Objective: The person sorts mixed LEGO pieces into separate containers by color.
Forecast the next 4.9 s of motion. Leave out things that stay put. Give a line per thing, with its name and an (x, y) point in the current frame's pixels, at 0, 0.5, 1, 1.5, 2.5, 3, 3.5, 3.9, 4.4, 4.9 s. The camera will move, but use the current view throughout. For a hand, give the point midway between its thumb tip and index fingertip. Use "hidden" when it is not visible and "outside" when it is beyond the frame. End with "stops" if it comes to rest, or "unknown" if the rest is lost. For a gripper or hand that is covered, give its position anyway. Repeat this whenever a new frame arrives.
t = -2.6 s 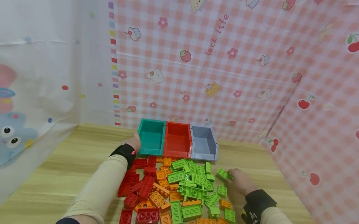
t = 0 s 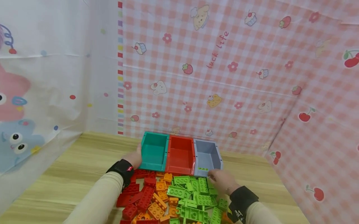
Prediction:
green 2x4 brick: (203, 185) (202, 183) (200, 183) (201, 181) (202, 175) (201, 161) (201, 166) stops
right hand: (205, 174) (200, 184) (198, 181) (202, 182) (200, 172) (199, 160) (199, 162) (197, 161) (216, 187) (210, 203)

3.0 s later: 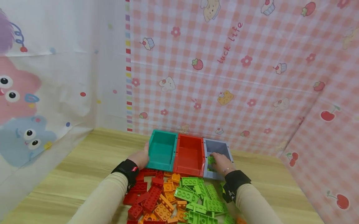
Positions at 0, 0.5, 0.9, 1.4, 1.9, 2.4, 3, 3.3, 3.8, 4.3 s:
green 2x4 brick: hidden hidden hidden (212, 192) (212, 192) (228, 189) (212, 153) (212, 155) (212, 158) (212, 161)
right hand: (208, 159) (208, 162) (206, 160) (226, 189) (220, 204) (223, 182) (208, 153) (205, 155) (205, 155) (208, 179)

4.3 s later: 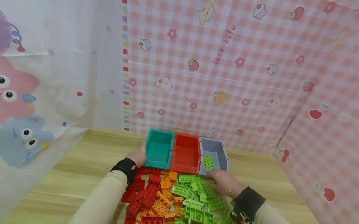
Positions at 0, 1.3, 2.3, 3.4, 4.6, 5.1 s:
green 2x4 brick: (209, 190) (208, 151) hidden (207, 153) stops
green 2x4 brick: (215, 205) (215, 205) (215, 205) (214, 197) (215, 165) (216, 167)
right hand: (204, 176) (209, 153) unknown

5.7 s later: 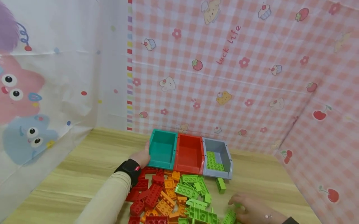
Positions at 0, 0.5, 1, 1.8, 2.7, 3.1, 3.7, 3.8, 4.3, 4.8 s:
green 2x4 brick: (229, 217) (225, 210) (221, 149) (218, 154) (218, 158) (218, 158) hidden hidden hidden hidden
green 2x4 brick: (185, 190) (185, 190) (185, 190) (185, 190) (185, 190) (182, 190) (213, 161) (212, 163) (211, 165) (215, 168)
right hand: (228, 207) (221, 206) (216, 148) (217, 153) (194, 179) (183, 190) (214, 163) (213, 165) (210, 166) (191, 177)

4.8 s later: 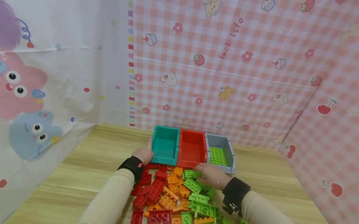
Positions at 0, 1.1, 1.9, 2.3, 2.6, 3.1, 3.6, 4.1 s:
green 2x4 brick: (192, 174) (216, 152) (214, 156) (218, 158) stops
green 2x4 brick: (192, 185) (192, 185) (192, 185) (192, 185) (189, 182) (195, 168) (215, 150) (213, 154)
right hand: (193, 172) (217, 153) (211, 156) (197, 168) (186, 183) (191, 167) (215, 150) (209, 149)

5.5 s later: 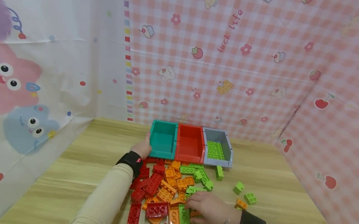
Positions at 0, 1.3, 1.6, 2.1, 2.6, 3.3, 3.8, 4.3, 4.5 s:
green 2x4 brick: (184, 214) (215, 141) (212, 138) (209, 138) (211, 142) stops
small green brick: hidden (224, 215) (224, 215) (224, 215) (224, 215) (224, 215) (224, 215) (221, 214) (224, 195)
right hand: (186, 209) (211, 138) (209, 136) (206, 137) (210, 138) (223, 167) (225, 205) (218, 207) (220, 187)

